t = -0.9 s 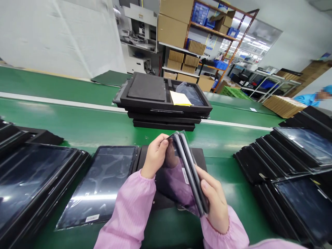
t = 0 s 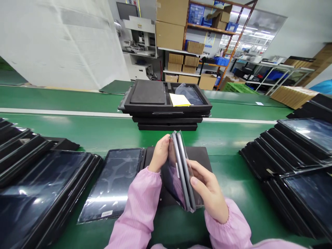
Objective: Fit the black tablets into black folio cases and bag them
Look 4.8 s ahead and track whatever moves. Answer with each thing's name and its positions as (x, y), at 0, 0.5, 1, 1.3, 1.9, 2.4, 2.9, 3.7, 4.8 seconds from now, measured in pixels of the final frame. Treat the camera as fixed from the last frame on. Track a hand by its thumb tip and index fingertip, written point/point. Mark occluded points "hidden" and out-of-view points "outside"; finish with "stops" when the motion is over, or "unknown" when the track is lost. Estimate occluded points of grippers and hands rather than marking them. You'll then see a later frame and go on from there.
left hand: (169, 136)/(171, 145) (171, 138)/(173, 147) (170, 137)/(174, 145) (170, 136)/(174, 145) (176, 151)/(171, 130) (177, 160)/(170, 138) (178, 159)/(171, 138) (173, 158)/(167, 138) (173, 161)/(170, 142)
right hand: (190, 175)/(180, 160) (187, 181)/(182, 166) (183, 205)/(181, 161) (184, 205)/(182, 161) (179, 198)/(178, 159) (181, 215)/(179, 172) (182, 217)/(182, 169) (177, 199)/(173, 170) (181, 226)/(177, 178)

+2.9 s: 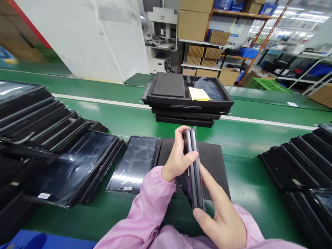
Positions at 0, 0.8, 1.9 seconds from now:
right hand: (196, 204)/(201, 160) (193, 187)/(191, 160) (194, 212)/(196, 168)

